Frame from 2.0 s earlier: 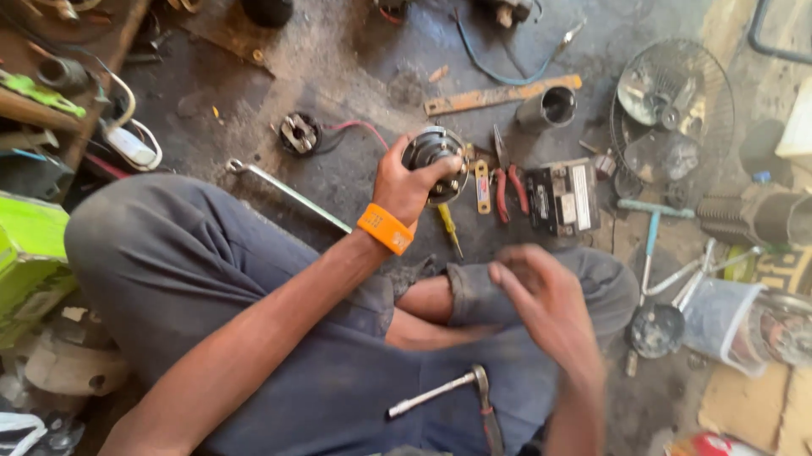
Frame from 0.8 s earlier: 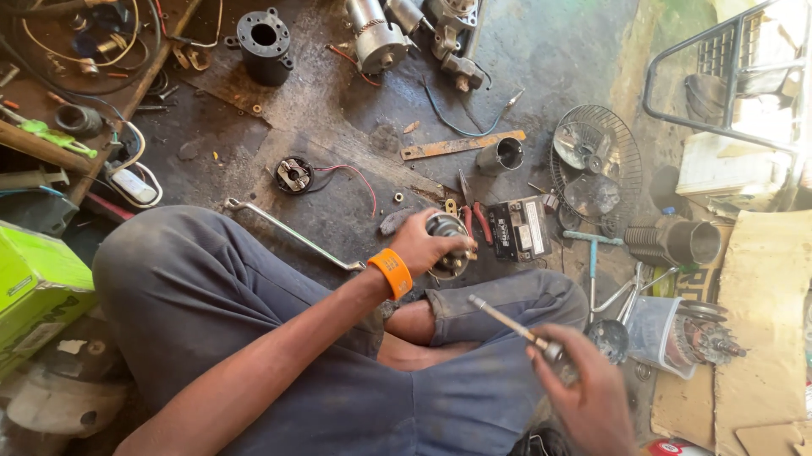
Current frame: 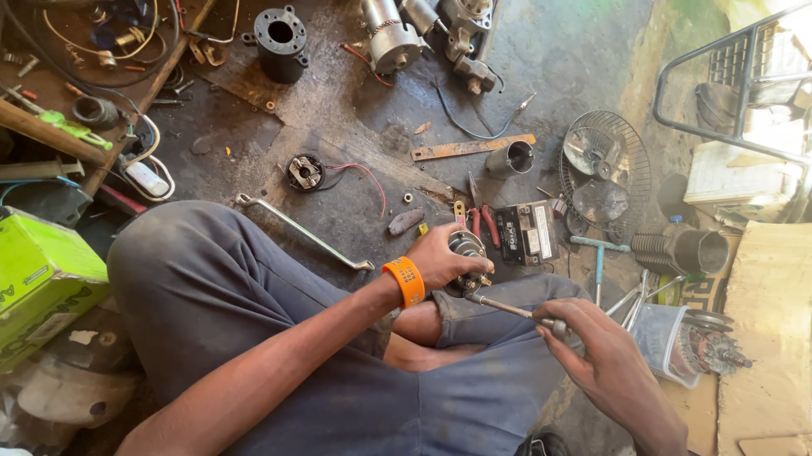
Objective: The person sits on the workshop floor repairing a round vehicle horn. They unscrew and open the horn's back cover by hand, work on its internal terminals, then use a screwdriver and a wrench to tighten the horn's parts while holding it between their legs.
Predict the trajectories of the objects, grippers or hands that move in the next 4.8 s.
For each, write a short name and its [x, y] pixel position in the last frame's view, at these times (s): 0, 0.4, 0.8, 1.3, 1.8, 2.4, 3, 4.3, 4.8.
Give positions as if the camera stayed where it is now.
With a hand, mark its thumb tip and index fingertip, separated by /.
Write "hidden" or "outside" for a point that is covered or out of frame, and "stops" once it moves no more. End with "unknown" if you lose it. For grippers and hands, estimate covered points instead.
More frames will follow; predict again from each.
round black vehicle horn: [467, 260] [461, 264] [462, 262] [462, 272] [461, 268] [460, 270] [460, 268] [453, 265] [454, 273]
ratchet wrench with socket extension: [543, 322] [526, 325] [530, 320] [519, 331] [514, 337] [513, 337] [508, 325] [479, 312] [477, 321]
left hand: [489, 267]/[475, 250] [486, 275]/[468, 245] [485, 272]/[468, 253] [486, 282]/[461, 238] [484, 282]/[461, 236] [483, 284]/[460, 243] [482, 280]/[462, 241] [473, 281]/[456, 250] [473, 288]/[456, 258]
right hand: [543, 338]/[542, 312] [532, 345]/[514, 313] [512, 329]/[514, 305] [515, 336]/[506, 313] [502, 336]/[511, 328] [497, 335]/[510, 327] [497, 328]/[510, 323] [484, 315]/[484, 307] [479, 317]/[483, 312]

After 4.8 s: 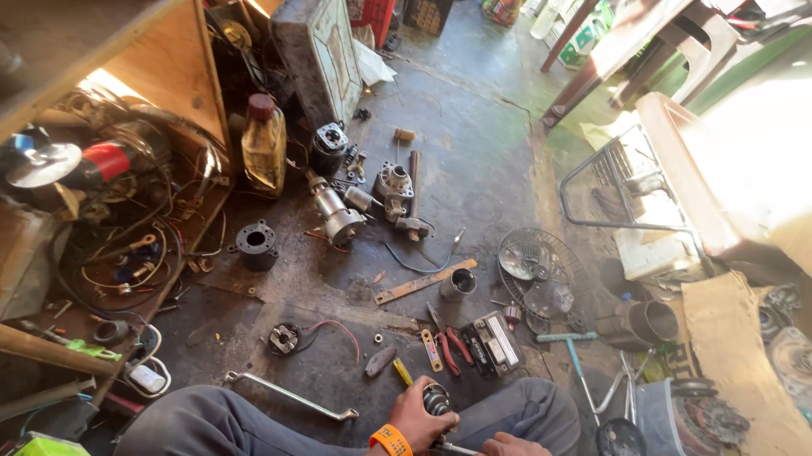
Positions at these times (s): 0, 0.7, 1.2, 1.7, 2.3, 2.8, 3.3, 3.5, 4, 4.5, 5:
round black vehicle horn: [435, 404] [438, 407] [437, 412] [444, 425] [446, 433] [443, 425] outside outside outside outside outside
ratchet wrench with socket extension: [473, 452] outside outside outside outside outside outside outside outside outside outside
left hand: [455, 415]/[435, 388] [458, 418]/[437, 388] [459, 424]/[438, 396] [465, 437]/[442, 408] [467, 447]/[443, 414] [463, 424]/[457, 408] outside/[468, 435] outside/[465, 433] outside/[460, 445] outside/[462, 455] outside/[460, 453]
right hand: [476, 447]/[479, 440] outside outside outside outside outside outside outside outside outside outside

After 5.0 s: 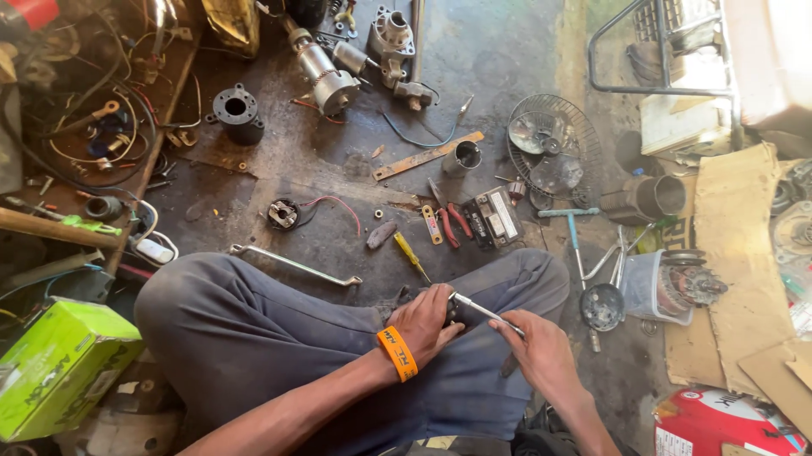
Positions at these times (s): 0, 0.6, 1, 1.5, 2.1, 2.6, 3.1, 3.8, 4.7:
round black vehicle horn: [449, 310] [449, 287] [425, 231] [425, 237] [421, 237] [420, 237] [419, 236] [421, 236] [411, 237]
ratchet wrench with socket extension: [515, 331] [498, 312] [460, 256] [450, 266] [449, 267] [448, 268] [448, 267] [451, 267] [506, 279]
left hand: [460, 328]/[450, 296] [460, 301]/[455, 265] [437, 246]/[432, 210] [432, 250]/[431, 216] [428, 246]/[432, 219] [427, 245]/[430, 219] [426, 244]/[430, 217] [429, 245]/[433, 216] [420, 229]/[407, 219]
right hand: [496, 321]/[500, 320] [494, 304]/[484, 311] [459, 250]/[453, 258] [449, 256]/[440, 262] [447, 257]/[442, 259] [444, 257]/[439, 260] [446, 257]/[440, 258] [451, 258]/[441, 262] [489, 277]/[487, 273]

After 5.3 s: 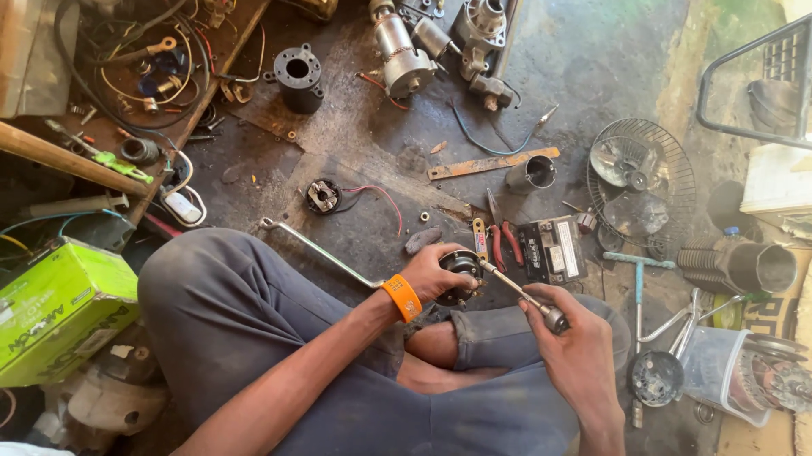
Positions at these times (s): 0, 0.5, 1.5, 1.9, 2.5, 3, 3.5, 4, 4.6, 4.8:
ratchet wrench with socket extension: [543, 310] [527, 325] [511, 314] [505, 313] [495, 315] [491, 314] [492, 319] [495, 337] [520, 347] [509, 341]
left hand: [474, 285]/[476, 267] [474, 287]/[470, 260] [474, 286]/[471, 254] [465, 284]/[463, 254] [463, 283]/[463, 255] [463, 284]/[465, 256] [462, 285]/[464, 257] [469, 286]/[482, 260] [463, 265]/[458, 249] [462, 260]/[458, 248]
right hand: [526, 305]/[532, 288] [509, 309]/[516, 299] [499, 310]/[500, 311] [490, 302]/[498, 301] [487, 304]/[488, 304] [486, 312]/[486, 310] [484, 314]/[488, 309] [498, 327]/[486, 325] [501, 338]/[501, 324] [487, 333]/[489, 317]

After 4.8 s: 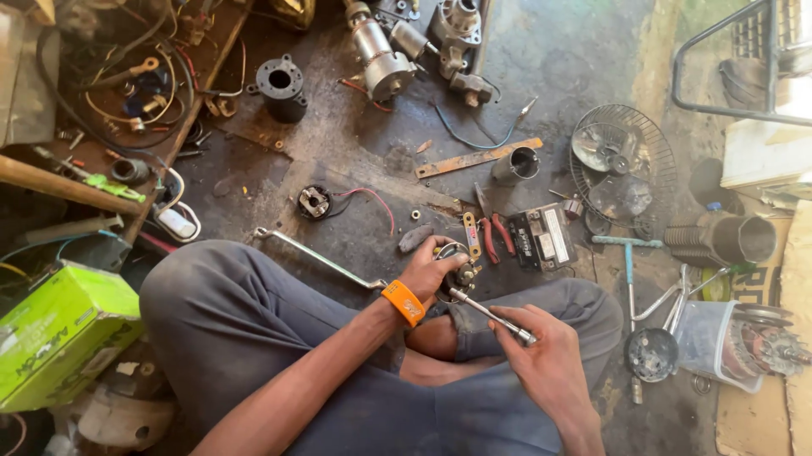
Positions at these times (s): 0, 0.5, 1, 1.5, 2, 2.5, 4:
ratchet wrench with socket extension: [516, 331] [501, 329] [506, 327] [503, 326] [501, 323] [504, 326] [489, 343]
left hand: [464, 256]/[459, 244] [473, 282]/[464, 250] [467, 272]/[460, 250] [464, 272]/[456, 250] [463, 271]/[455, 249] [462, 276]/[455, 254] [469, 288]/[463, 261]
right hand: [495, 324]/[495, 308] [485, 324]/[489, 306] [488, 319]/[493, 310] [486, 321]/[494, 313] [484, 320]/[492, 315] [484, 322]/[491, 318] [480, 336]/[479, 344]

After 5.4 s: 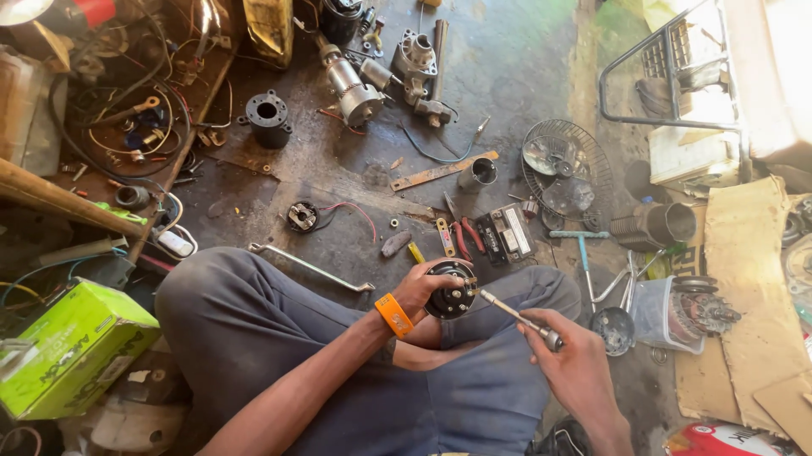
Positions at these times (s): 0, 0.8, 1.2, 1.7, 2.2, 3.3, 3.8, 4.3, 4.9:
round black vehicle horn: [449, 289] [459, 286] [465, 293] [466, 293] [458, 275] [439, 247] [451, 243] stops
ratchet wrench with socket extension: [540, 332] [527, 332] [533, 329] [530, 328] [517, 304] [469, 279] [473, 280] [475, 279] [481, 278]
left hand: [455, 282]/[469, 268] [471, 303]/[483, 270] [481, 309]/[476, 275] [481, 304]/[478, 273] [470, 286]/[467, 257] [445, 256]/[444, 229] [458, 254]/[461, 228] stops
right hand: [522, 329]/[523, 311] [513, 322]/[521, 310] [513, 318]/[518, 312] [514, 317]/[520, 312] [504, 297]/[511, 291] [463, 269]/[464, 271] [466, 273]/[467, 274] [472, 270]/[470, 272] [476, 272]/[474, 271]

